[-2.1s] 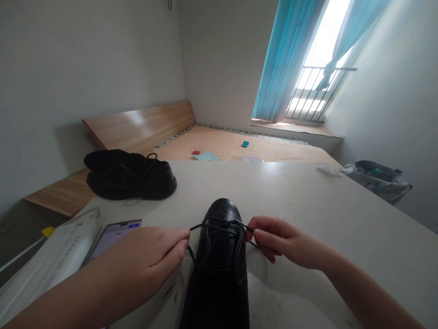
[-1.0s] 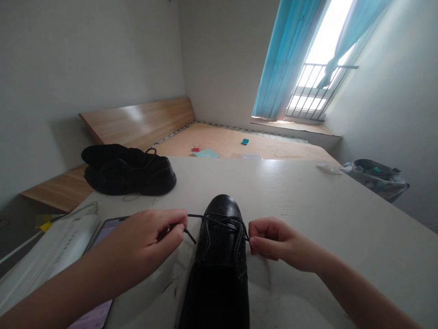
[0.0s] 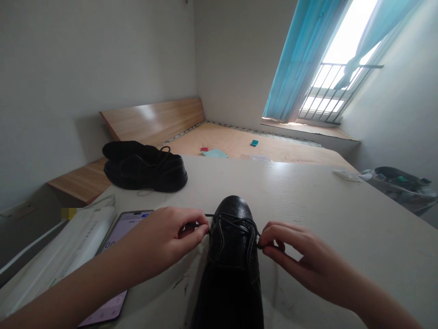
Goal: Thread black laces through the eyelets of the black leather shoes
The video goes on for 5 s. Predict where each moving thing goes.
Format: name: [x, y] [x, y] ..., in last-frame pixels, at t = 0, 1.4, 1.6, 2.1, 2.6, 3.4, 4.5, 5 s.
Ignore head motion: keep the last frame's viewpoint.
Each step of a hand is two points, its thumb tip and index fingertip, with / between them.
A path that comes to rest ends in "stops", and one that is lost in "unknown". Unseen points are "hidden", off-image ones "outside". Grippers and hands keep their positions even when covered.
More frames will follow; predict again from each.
black leather shoe: [231, 264] [224, 273] [225, 273] [223, 273] [222, 276] [225, 283] [228, 296] [242, 300]
black shoelace: [233, 223] [230, 224] [231, 224] [230, 222] [233, 226] [244, 219] [280, 200] hidden
left hand: [210, 228]/[206, 239] [203, 232]/[198, 243] [204, 226]/[202, 234] [212, 227]/[200, 233] [216, 229]/[214, 236] [197, 228]/[218, 219] [248, 259]/[261, 233] [255, 276]/[241, 238]
right hand: [264, 248]/[265, 256] [263, 246]/[259, 260] [259, 249]/[259, 259] [252, 233]/[257, 246] [247, 238]/[246, 243] [256, 179]/[262, 195] unknown

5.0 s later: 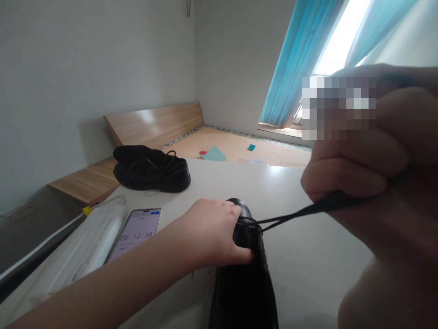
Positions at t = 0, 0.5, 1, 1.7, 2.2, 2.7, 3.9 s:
black shoelace: [299, 214] [287, 185] [276, 178] [245, 229] [247, 227] [249, 230] [249, 231]
left hand: [252, 254]/[241, 227] [266, 207]/[255, 204] [267, 173]/[259, 202] [227, 217]/[210, 233] [226, 229]/[226, 234] [235, 236]/[234, 244] [230, 239]/[222, 251]

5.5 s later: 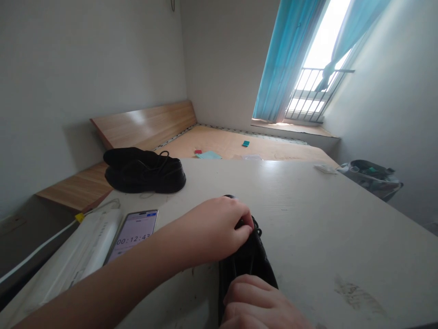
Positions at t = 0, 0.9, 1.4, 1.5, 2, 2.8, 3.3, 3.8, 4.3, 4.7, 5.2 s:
black shoelace: hidden hidden [249, 210] [241, 214] [235, 202] [252, 183] [250, 192] [248, 199] [247, 196] [250, 199] [247, 228]
left hand: [250, 229]/[252, 236] [246, 252]/[251, 214] [240, 217]/[244, 224] [236, 218]/[241, 224] [245, 214]/[247, 219] [238, 183]/[241, 175] [247, 194]/[259, 194] [251, 178]/[243, 202] [259, 188]/[260, 207] [258, 197]/[261, 218] [222, 218]/[203, 248]

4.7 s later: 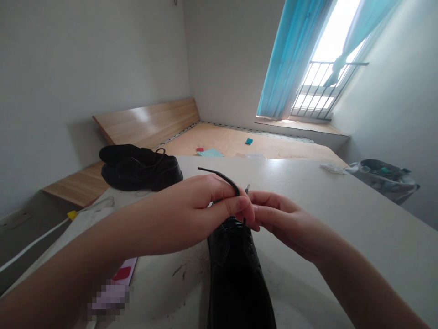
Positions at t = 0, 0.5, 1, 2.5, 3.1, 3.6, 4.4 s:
black shoelace: [242, 203] [237, 236] [236, 233] [241, 225] [242, 226] [239, 224] [239, 230]
left hand: [249, 202]/[253, 225] [208, 224]/[186, 257] [219, 235]/[219, 222] [239, 224]/[242, 225] [239, 228]/[244, 228] [244, 226]/[242, 238] [237, 234]/[244, 228]
right hand: [242, 210]/[243, 222] [296, 211]/[293, 226] [261, 240]/[246, 223] [246, 231]/[241, 236] [246, 231]/[249, 234] [244, 239]/[244, 248] [239, 232]/[242, 243]

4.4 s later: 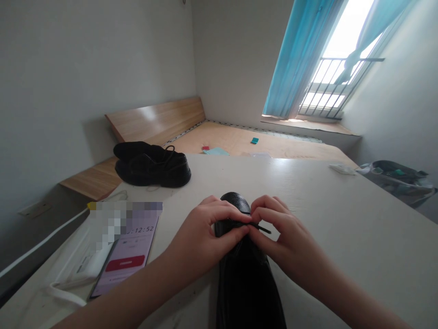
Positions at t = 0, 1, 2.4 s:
left hand: [248, 228]/[255, 223] [238, 225]/[235, 232] [240, 223]/[231, 236]
right hand: [249, 226]/[253, 236] [256, 215]/[251, 225] [261, 207]/[258, 214]

